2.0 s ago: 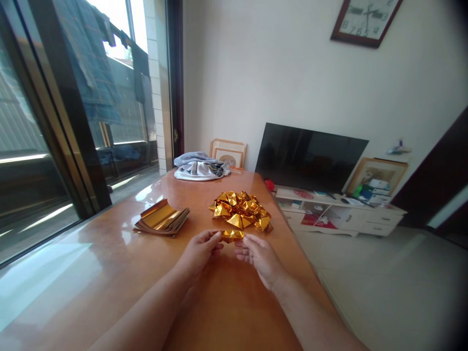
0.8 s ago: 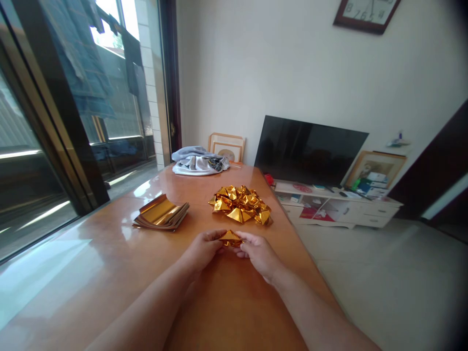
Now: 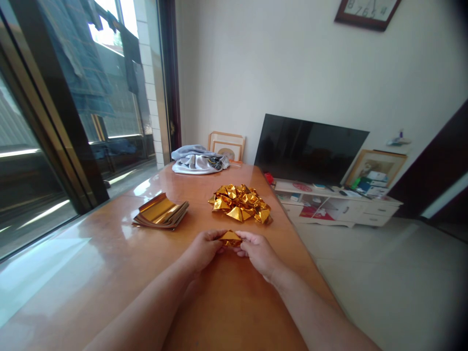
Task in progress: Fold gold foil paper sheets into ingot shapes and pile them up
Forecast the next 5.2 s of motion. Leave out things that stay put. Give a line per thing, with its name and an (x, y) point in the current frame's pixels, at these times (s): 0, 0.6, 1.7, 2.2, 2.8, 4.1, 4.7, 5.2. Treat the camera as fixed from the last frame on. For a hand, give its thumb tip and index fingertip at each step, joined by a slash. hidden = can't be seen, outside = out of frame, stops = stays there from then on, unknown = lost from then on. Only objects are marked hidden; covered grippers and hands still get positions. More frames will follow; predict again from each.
folded gold foil ingot: (230, 238) (232, 238) (230, 238) (222, 229) (224, 222) (223, 217) (222, 217) (222, 225)
left hand: (229, 246)/(234, 235) (229, 243)/(225, 239) (222, 224)/(221, 238) (228, 235)/(224, 229) (221, 233)/(222, 227) (213, 221)/(220, 223) (214, 222)/(221, 222) (219, 232)/(224, 227)
right hand: (240, 245)/(231, 233) (241, 242)/(240, 237) (243, 226)/(238, 230) (235, 223)/(232, 227) (235, 220)/(233, 223) (241, 219)/(239, 216) (223, 235)/(233, 209) (224, 240)/(229, 214)

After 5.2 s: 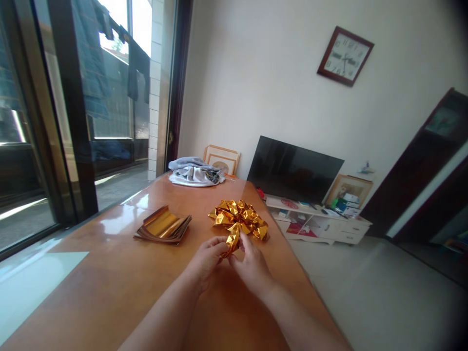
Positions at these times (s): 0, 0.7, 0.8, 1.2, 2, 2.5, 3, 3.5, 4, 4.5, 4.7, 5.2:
folded gold foil ingot: (232, 241) (233, 249) (234, 250) (236, 250) (237, 251) (233, 255) (231, 258) (230, 256) (230, 253) (229, 253) (229, 253) (218, 245)
left hand: (232, 248)/(234, 242) (235, 249)/(236, 237) (236, 250)/(238, 239) (240, 252)/(244, 241) (240, 250)/(242, 239) (234, 237)/(235, 240) (233, 238)/(233, 242) (230, 238)/(231, 240) (228, 236)/(228, 236) (226, 235)/(227, 236) (226, 235)/(227, 236) (213, 230)/(210, 235)
right hand: (232, 256)/(237, 230) (234, 264)/(233, 239) (234, 265)/(233, 239) (233, 266)/(233, 246) (235, 262)/(234, 243) (241, 262)/(232, 241) (239, 264)/(232, 246) (239, 263)/(233, 253) (240, 253)/(232, 250) (242, 248)/(237, 253) (240, 250)/(236, 254) (230, 254)/(234, 262)

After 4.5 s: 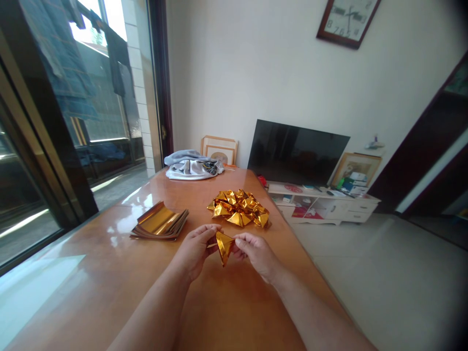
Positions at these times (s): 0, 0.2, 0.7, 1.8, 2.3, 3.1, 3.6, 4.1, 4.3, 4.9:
folded gold foil ingot: (224, 246) (223, 246) (212, 239) (222, 236) (241, 195) hidden hidden hidden hidden hidden
left hand: (218, 228)/(221, 229) (218, 229)/(220, 229) (206, 224)/(205, 229) (213, 226)/(212, 230) (210, 226)/(209, 230) (203, 222)/(202, 227) (169, 221)/(168, 221) (170, 226)/(171, 230) (169, 227)/(171, 231) (165, 225)/(168, 225)
right hand: (237, 239)/(232, 245) (235, 242)/(232, 246) (224, 247)/(229, 254) (235, 242)/(238, 249) (249, 199)/(251, 207) (248, 217)/(248, 228) (246, 243)/(252, 256) (246, 247)/(253, 259) stops

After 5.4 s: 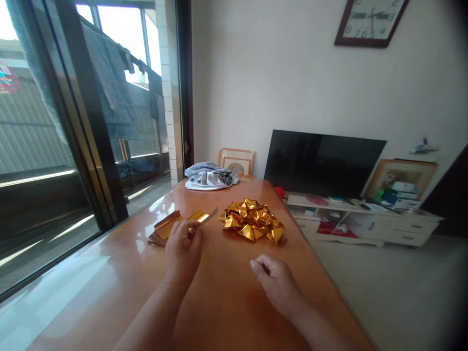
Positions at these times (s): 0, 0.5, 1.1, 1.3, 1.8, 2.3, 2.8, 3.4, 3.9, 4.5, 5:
gold foil sheet with white back: (198, 218) (244, 253) (251, 252) (251, 252) (248, 252) (249, 259) (248, 260) (253, 252) (252, 258) (259, 260) (247, 266)
left hand: (201, 229)/(200, 228) (241, 266)/(243, 269) (249, 282)/(246, 278) (250, 283)/(245, 278) (241, 271)/(243, 276) (236, 282)/(242, 285) (236, 283)/(240, 284) (239, 250)/(225, 260) (243, 265)/(237, 264) (239, 277)/(246, 278) (244, 290)/(247, 296)
right hand: (254, 262)/(260, 277) (263, 251)/(258, 259) (263, 258)/(261, 256) (262, 258)/(259, 257) (259, 257)/(256, 253) (265, 255)/(262, 257) (260, 286)/(258, 285) (262, 266)/(260, 270) (245, 278)/(243, 280) (275, 240)/(261, 246) (275, 242)/(274, 238)

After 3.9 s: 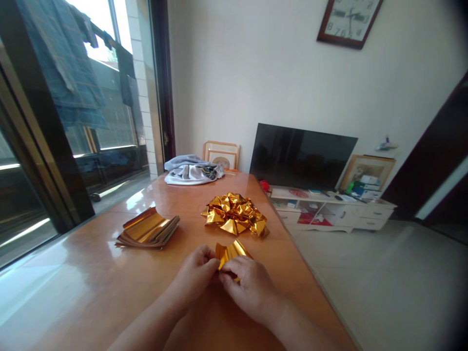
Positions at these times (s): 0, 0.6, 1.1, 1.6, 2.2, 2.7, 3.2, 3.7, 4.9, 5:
gold foil sheet with white back: (232, 254) (239, 256) (226, 263) stops
left hand: (222, 263)/(217, 262) (217, 276)/(225, 276) (222, 289)/(226, 294) (228, 284)/(229, 293) (212, 282)/(215, 280) (211, 282)/(211, 282) (207, 283)/(211, 282) (207, 283)/(210, 282) (210, 280)/(219, 276) (215, 281)/(224, 281)
right hand: (224, 277)/(222, 279) (256, 235)/(243, 241) (256, 236)/(255, 233) (238, 285)/(237, 282) (240, 279)/(242, 287) (239, 278)/(244, 283) (240, 278)/(244, 282) (240, 277)/(244, 282) (239, 277)/(243, 278) (240, 277)/(244, 277)

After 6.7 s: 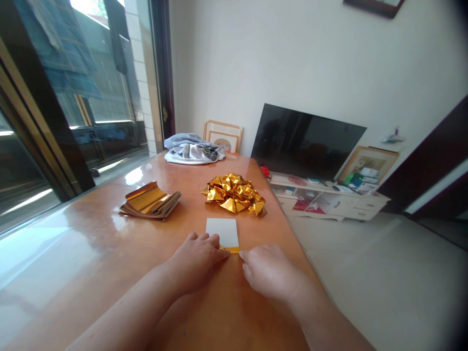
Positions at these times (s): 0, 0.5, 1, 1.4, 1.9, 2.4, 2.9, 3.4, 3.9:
gold foil sheet with white back: (223, 236) (222, 236) (220, 237) (218, 237) (219, 235) (222, 222) (214, 210) (226, 232) (224, 236)
left hand: (216, 262)/(226, 262) (213, 260)/(222, 265) (194, 257)/(205, 265) (197, 245)/(197, 254) (197, 242)/(198, 248) (224, 231)/(219, 233) (214, 230)/(214, 233) (220, 252)/(224, 256) (208, 251)/(212, 254)
right hand: (247, 264)/(245, 265) (242, 267)/(241, 269) (242, 268)/(238, 268) (236, 258)/(239, 266) (237, 249)/(237, 252) (230, 237)/(232, 240) (232, 239)/(231, 235) (231, 252)/(232, 253) (231, 249)/(234, 260)

